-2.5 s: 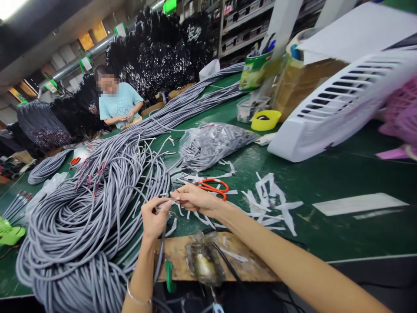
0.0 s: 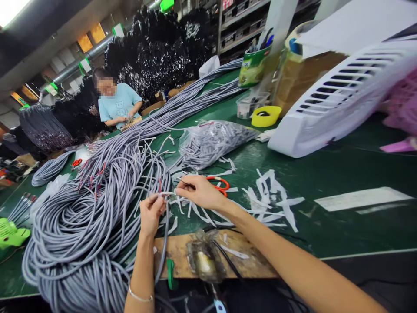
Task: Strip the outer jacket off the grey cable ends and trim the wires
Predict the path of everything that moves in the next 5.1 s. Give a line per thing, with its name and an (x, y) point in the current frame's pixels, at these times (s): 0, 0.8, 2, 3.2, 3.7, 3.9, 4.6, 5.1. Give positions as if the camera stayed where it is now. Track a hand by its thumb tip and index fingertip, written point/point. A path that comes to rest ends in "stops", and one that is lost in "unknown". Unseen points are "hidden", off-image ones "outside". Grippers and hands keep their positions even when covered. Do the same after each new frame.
grey cable: (163, 197) (169, 199) (160, 197) (164, 200) (164, 199) (165, 198) (165, 201) (154, 199)
small black snips: hidden hidden (182, 187) (175, 198) (185, 179) (178, 193) (174, 197) (184, 185)
left hand: (164, 198)/(167, 196) (172, 200)/(175, 196) (158, 194)/(159, 189) (158, 201)/(170, 205) (162, 199)/(166, 197) (166, 198)/(167, 199) (163, 192)/(164, 201) (151, 191)/(153, 200)
right hand: (176, 191)/(181, 196) (174, 196)/(179, 204) (184, 186)/(184, 190) (167, 196)/(163, 200) (174, 180)/(173, 183) (165, 195)/(169, 193) (161, 194)/(177, 205) (169, 184)/(181, 195)

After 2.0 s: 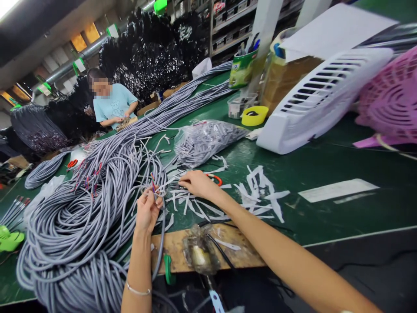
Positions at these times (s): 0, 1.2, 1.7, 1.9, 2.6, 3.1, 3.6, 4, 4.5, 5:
orange-handled scissors: (214, 180) (214, 180) (214, 180) (214, 180) (214, 180) (214, 180) (214, 180) (214, 180) (214, 180) (199, 181)
small black snips: (177, 185) (170, 195) (179, 176) (173, 190) (170, 194) (179, 182) (174, 189) (174, 190) (176, 183) (181, 193)
left hand: (155, 192)/(155, 188) (155, 199)/(166, 202) (159, 197)/(162, 194) (163, 196)/(164, 197) (159, 190)/(161, 199) (147, 190)/(150, 198) (167, 193)/(163, 192) (158, 191)/(161, 194) (155, 191)/(154, 195) (162, 193)/(156, 194)
right hand: (179, 184)/(179, 188) (163, 194)/(159, 198) (170, 178)/(169, 181) (162, 192)/(165, 191) (158, 192)/(173, 202) (165, 182)/(176, 192) (164, 187)/(176, 197) (164, 191)/(175, 199) (165, 186)/(171, 194) (202, 178)/(200, 174)

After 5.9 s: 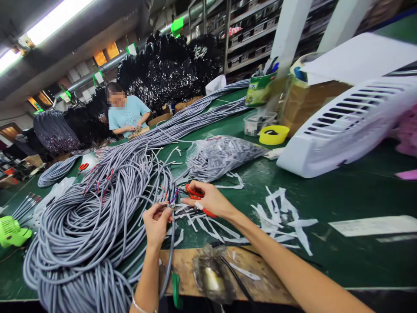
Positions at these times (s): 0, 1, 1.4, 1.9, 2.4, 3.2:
orange-handled scissors: (195, 197) (194, 200) (194, 209) (191, 207) (190, 206) (188, 213)
right hand: (180, 200)/(191, 197) (180, 198)/(196, 203) (172, 202)/(187, 213) (173, 203)/(186, 207) (175, 203)/(188, 207) (181, 209)/(182, 210)

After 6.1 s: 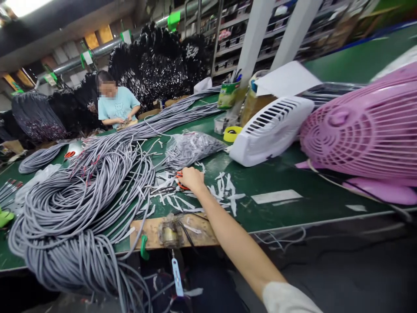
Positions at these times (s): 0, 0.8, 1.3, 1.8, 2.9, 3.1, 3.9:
orange-handled scissors: (180, 180) (180, 181) (181, 186) (189, 181) stops
grey cable: hidden hidden (144, 214) (132, 212) (156, 183) (154, 184) (146, 182)
right hand: (181, 177)/(182, 175) (178, 175)/(180, 175) (170, 178)/(171, 179) (166, 192)/(165, 193) (156, 171)/(155, 177) (158, 172)/(161, 175) (172, 183)/(171, 185)

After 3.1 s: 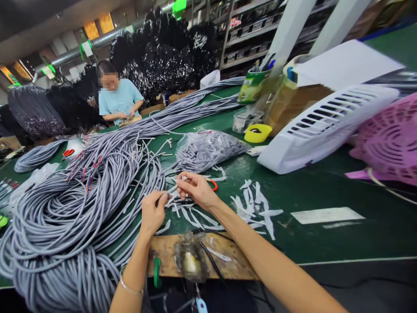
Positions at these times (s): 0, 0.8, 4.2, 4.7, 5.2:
grey cable: (169, 196) (155, 189) hidden hidden hidden
left hand: (165, 193)/(172, 196) (156, 192)/(156, 184) outside outside/(167, 308) outside/(168, 302)
right hand: (175, 182)/(177, 184) (187, 191)/(186, 194) unknown

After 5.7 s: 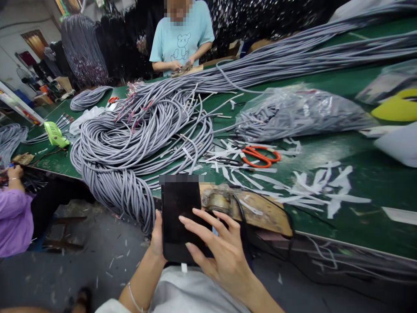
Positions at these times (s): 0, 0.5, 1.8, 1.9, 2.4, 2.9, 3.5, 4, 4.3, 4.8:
left hand: (161, 208)/(195, 210) (163, 211)/(197, 216) (164, 206)/(199, 208) (164, 206)/(197, 208) (164, 209)/(193, 209) (166, 212)/(183, 211) (164, 211)/(201, 216) stops
right hand: (192, 241)/(183, 228) (194, 241)/(186, 230) (207, 243)/(205, 235) (207, 242)/(205, 233) (207, 234)/(204, 220) (202, 231)/(198, 217) (219, 224)/(218, 213) (221, 206)/(220, 202) stops

